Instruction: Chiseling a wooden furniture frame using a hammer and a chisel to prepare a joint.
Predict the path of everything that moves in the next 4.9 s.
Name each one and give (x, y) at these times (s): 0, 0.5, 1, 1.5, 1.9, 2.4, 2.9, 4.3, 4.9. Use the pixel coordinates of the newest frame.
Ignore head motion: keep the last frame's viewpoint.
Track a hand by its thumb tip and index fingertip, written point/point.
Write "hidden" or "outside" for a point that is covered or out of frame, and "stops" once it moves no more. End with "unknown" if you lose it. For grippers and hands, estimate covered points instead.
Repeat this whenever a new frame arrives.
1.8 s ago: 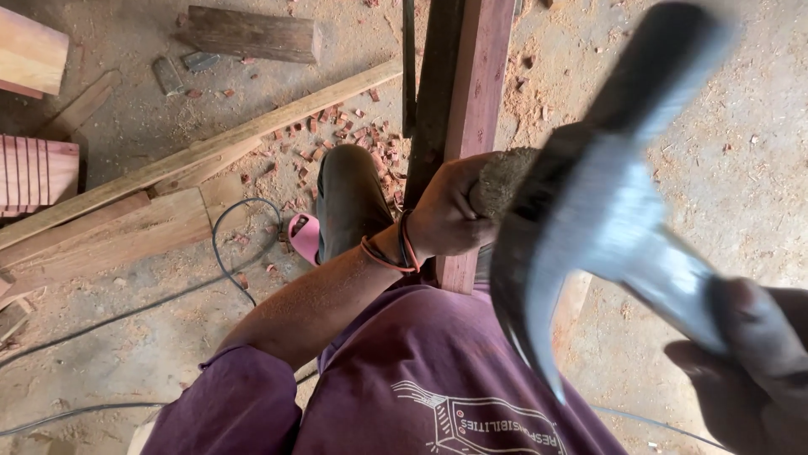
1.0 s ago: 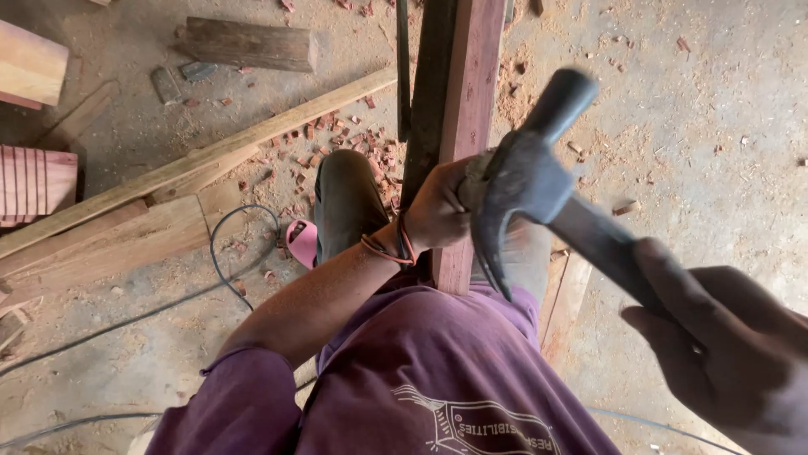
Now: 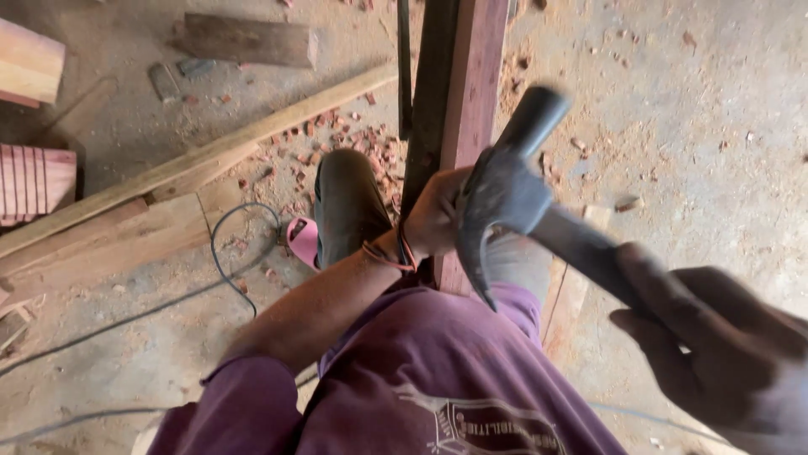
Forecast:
claw hammer: (558, 229) (576, 212) (536, 224) (570, 273) (547, 277) (542, 287) (530, 266) (579, 234) (553, 214)
wooden-handled chisel: (464, 193) (467, 195) (455, 198) (355, 196) (237, 275) (315, 244) (371, 188) (442, 170) (456, 177)
left hand: (502, 219)/(512, 189) (507, 227)/(518, 187) (493, 226)/(502, 190) (382, 216)/(374, 196) (278, 267)/(263, 238) (336, 245)/(347, 241) (361, 156)/(391, 144) (491, 225)/(496, 165) (504, 220)/(507, 173)
right hand: (613, 317)/(618, 250) (620, 307)/(634, 237) (568, 306)/(580, 239) (554, 309)/(555, 315) (543, 305)/(544, 312) (541, 306)/(544, 319) (527, 300)/(534, 316) (635, 316)/(667, 239) (605, 295)/(635, 230)

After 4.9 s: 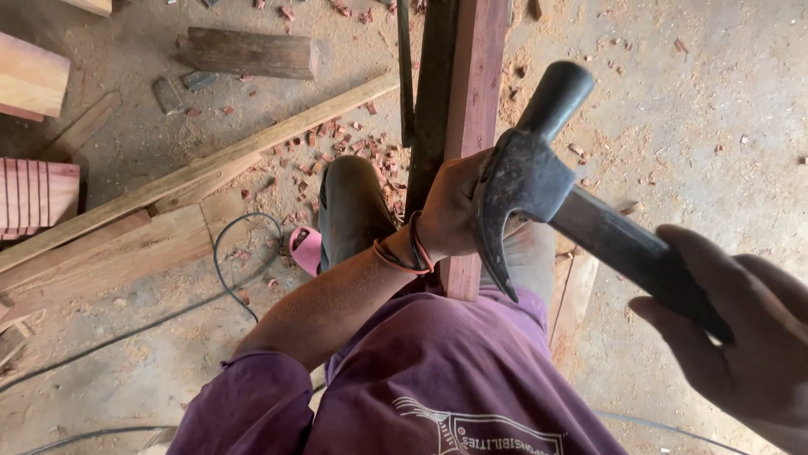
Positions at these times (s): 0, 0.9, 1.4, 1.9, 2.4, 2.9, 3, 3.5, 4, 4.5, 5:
claw hammer: (581, 215) (631, 206) (660, 206) (649, 203) (624, 222) (588, 232) (551, 224) (568, 212) (577, 218) (641, 210) (615, 224)
wooden-handled chisel: (482, 179) (499, 189) (490, 188) (489, 191) (485, 192) (482, 187) (481, 187) (477, 190) (474, 193) (450, 193) (465, 225)
left hand: (531, 222)/(535, 175) (532, 223)/(533, 183) (508, 213)/(514, 187) (513, 220)/(518, 194) (525, 228)/(523, 185) (519, 219)/(523, 180) (518, 222)/(518, 185) (521, 215)/(518, 184) (514, 212)/(519, 179) (469, 233)/(484, 191) (506, 249)/(505, 208)
right hand: (638, 297)/(668, 229) (664, 299)/(706, 230) (675, 299)/(708, 228) (668, 303)/(682, 239) (654, 305)/(686, 233) (619, 297)/(647, 235) (621, 295)/(653, 231) (614, 298)/(639, 233) (608, 299)/(637, 235) (656, 296)/(700, 235) (644, 304)/(680, 235)

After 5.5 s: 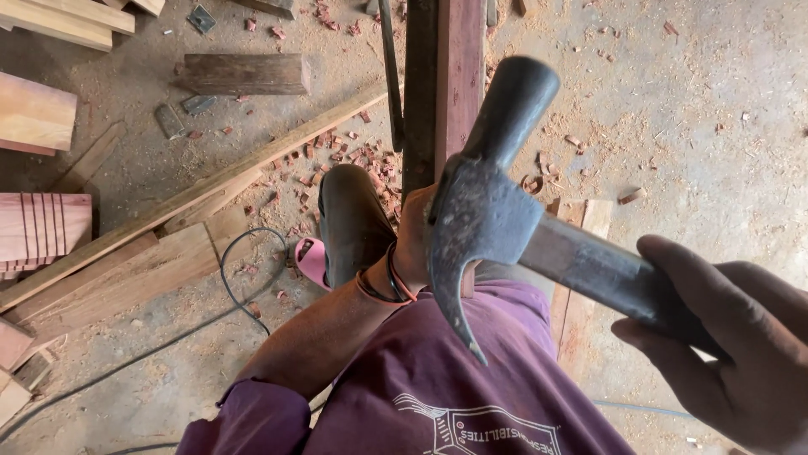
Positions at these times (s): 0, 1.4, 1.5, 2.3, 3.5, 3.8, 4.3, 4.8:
claw hammer: (555, 249) (549, 244) (618, 263) (628, 233) (552, 235) (581, 261) (545, 276) (563, 269)
wooden-handled chisel: hidden hidden (462, 200) (457, 206) (459, 220) (391, 203) (376, 218) (424, 220)
left hand: (489, 239)/(489, 199) (487, 227)/(494, 181) (498, 234)/(499, 181) (490, 230)/(491, 201) (474, 229)/(489, 204) (438, 227)/(425, 219) (424, 225)/(411, 208) (458, 247)/(434, 200)
right hand: (623, 325)/(650, 243) (615, 313)/(639, 240) (648, 319)/(691, 250) (658, 302)/(705, 229) (571, 301)/(596, 252) (567, 299)/(573, 299) (547, 306)/(566, 325) (563, 287)/(569, 309)

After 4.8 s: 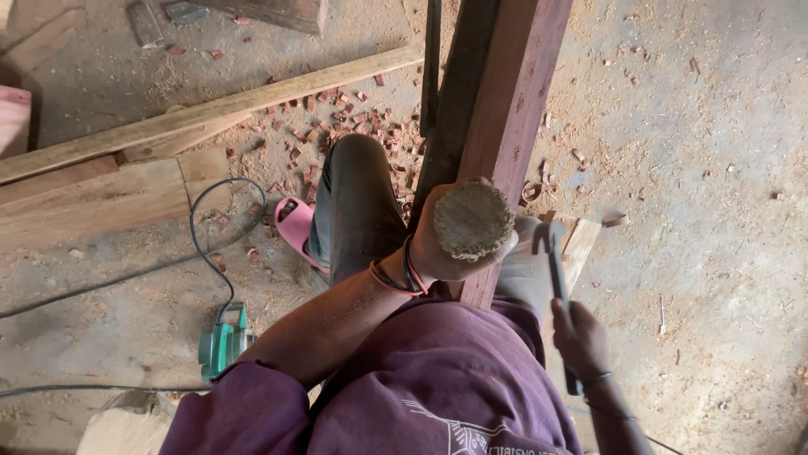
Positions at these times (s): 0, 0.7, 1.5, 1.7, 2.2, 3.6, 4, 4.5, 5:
claw hammer: (559, 284) (610, 259) (578, 266) (681, 293) (712, 306) (591, 276) (657, 277) (669, 269) (663, 283)
wooden-handled chisel: (471, 222) (501, 236) (519, 231) (523, 230) (538, 238) (497, 230) (414, 250) (445, 245) (512, 226)
left hand: (499, 258)/(488, 205) (540, 270)/(545, 230) (545, 264)/(560, 220) (545, 266)/(553, 233) (554, 268)/(560, 235) (520, 265)/(532, 235) (458, 269)/(451, 261) (480, 271)/(476, 240) (518, 258)/(540, 229)
right hand: (557, 303)/(555, 322) (648, 347)/(689, 313) (617, 345)/(657, 317) (661, 365)/(707, 331) (665, 370)/(718, 334) (594, 351)/(622, 332) (634, 340)/(652, 330) (648, 339)/(666, 327) (656, 365)/(703, 337)

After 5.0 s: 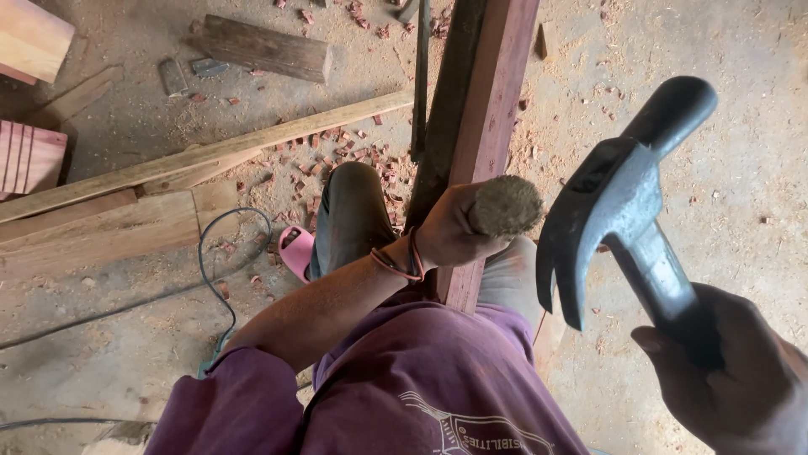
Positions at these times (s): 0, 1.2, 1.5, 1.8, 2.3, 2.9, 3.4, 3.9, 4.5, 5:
claw hammer: (641, 253) (560, 252) (603, 257) (640, 252) (609, 263) (594, 298) (589, 297) (636, 322) (558, 282) (597, 300)
wooden-handled chisel: (501, 209) (485, 223) (444, 231) (495, 220) (492, 221) (492, 220) (486, 217) (490, 224) (477, 219) (491, 221)
left hand: (509, 238)/(526, 209) (517, 247)/(525, 221) (463, 245)/(473, 216) (510, 250)/(517, 221) (527, 260)/(539, 223) (520, 263)/(535, 220) (504, 220)/(535, 211) (513, 255)/(525, 220) (499, 225)/(516, 232) (527, 258)/(537, 218)
right hand: (643, 330)/(683, 299) (586, 326)/(616, 302) (605, 337)/(627, 315) (637, 331)/(668, 310) (631, 338)/(670, 298) (630, 359)/(666, 319) (628, 360)/(664, 322) (653, 388)/(686, 343) (614, 356)/(646, 320) (622, 350)/(658, 318)

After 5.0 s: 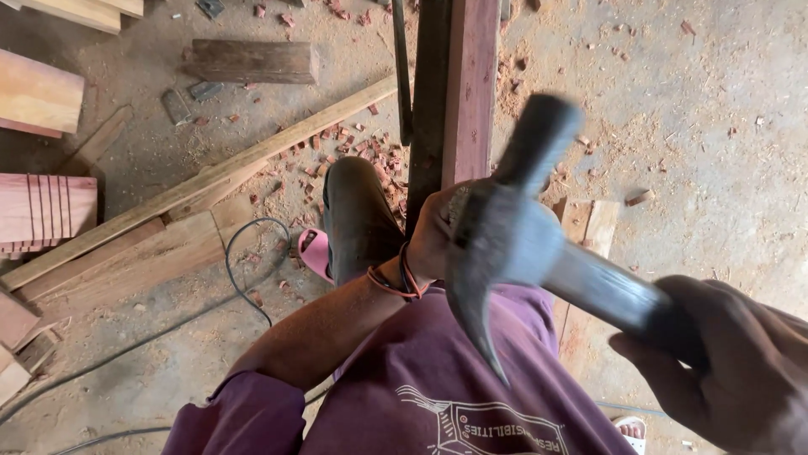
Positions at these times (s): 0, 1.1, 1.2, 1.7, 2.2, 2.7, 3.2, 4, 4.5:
claw hammer: (578, 277) (546, 266) (598, 277) (540, 269) (543, 311) (552, 309) (567, 318) (537, 291) (536, 292)
wooden-handled chisel: (457, 211) (473, 220) (474, 220) (453, 228) (327, 276) (300, 287) (316, 301) (412, 295) (426, 268)
left hand: (499, 244)/(506, 199) (497, 247)/(497, 210) (498, 248)/(502, 203) (468, 232)/(487, 214) (374, 257)/(356, 246) (315, 295)/(320, 274) (336, 312)/(335, 272) (412, 301)/(450, 243) (410, 270)/(412, 266)
right hand: (610, 327)/(645, 289) (588, 334)/(619, 291) (600, 326)/(641, 282) (553, 324)/(576, 294) (550, 334)/(563, 341) (548, 328)/(556, 333) (558, 330)/(569, 338) (534, 321)/(542, 319) (526, 308)/(536, 321)

